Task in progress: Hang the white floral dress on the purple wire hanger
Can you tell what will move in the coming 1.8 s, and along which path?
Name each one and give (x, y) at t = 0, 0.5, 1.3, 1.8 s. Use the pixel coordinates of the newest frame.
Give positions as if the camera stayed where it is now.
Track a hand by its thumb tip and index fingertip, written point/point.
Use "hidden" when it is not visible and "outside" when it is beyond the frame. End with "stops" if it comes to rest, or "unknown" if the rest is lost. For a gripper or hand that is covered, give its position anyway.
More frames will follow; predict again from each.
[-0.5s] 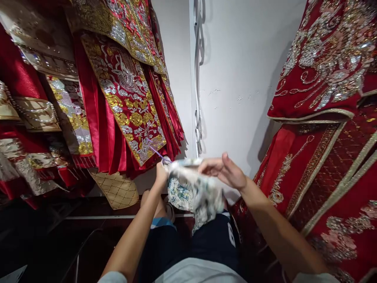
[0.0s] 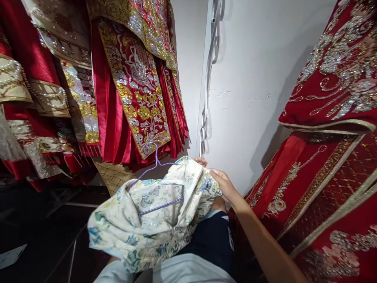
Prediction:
white floral dress: (154, 219) (202, 166) (197, 172) (196, 171)
purple wire hanger: hidden (213, 131) (201, 142) (201, 142)
right hand: (210, 169)/(205, 173) (258, 146)/(252, 148) (197, 180)/(201, 191) (203, 184)/(202, 191)

